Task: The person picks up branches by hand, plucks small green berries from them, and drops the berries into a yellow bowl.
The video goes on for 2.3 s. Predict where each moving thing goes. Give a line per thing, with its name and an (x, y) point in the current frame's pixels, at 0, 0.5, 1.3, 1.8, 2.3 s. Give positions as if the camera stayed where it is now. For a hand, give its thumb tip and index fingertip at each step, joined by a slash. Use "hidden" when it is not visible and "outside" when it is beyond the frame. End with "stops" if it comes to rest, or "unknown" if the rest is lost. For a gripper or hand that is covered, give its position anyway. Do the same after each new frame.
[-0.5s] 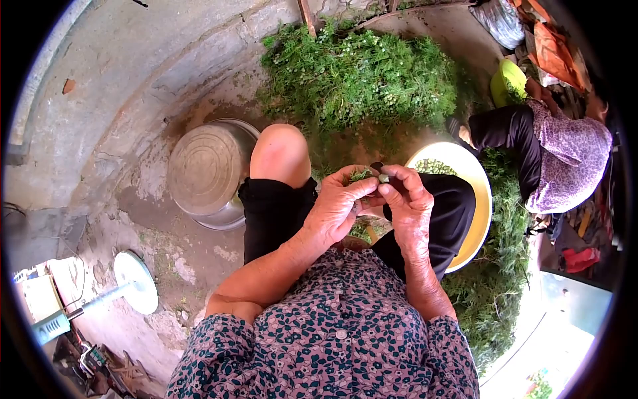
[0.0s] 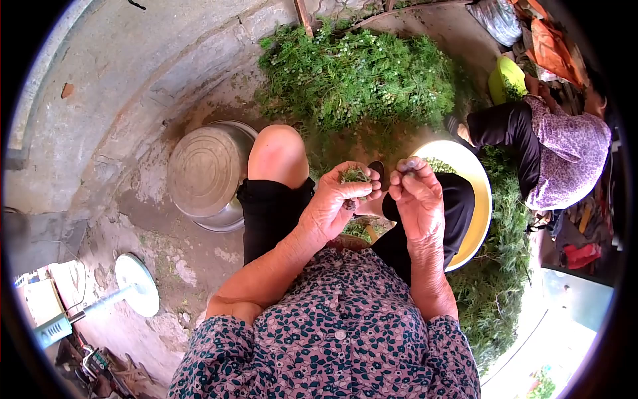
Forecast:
small bunch of green sprigs with berries: (353, 178) (347, 184) (346, 186) stops
left hand: (369, 180)/(371, 174) (325, 148)/(370, 159) (320, 152)/(360, 161) (318, 147)/(364, 152) (333, 151)/(357, 157)
right hand: (410, 173)/(409, 163) (367, 185)/(370, 175) (364, 183)/(364, 171) (383, 173)/(382, 164) (369, 180)/(373, 172)

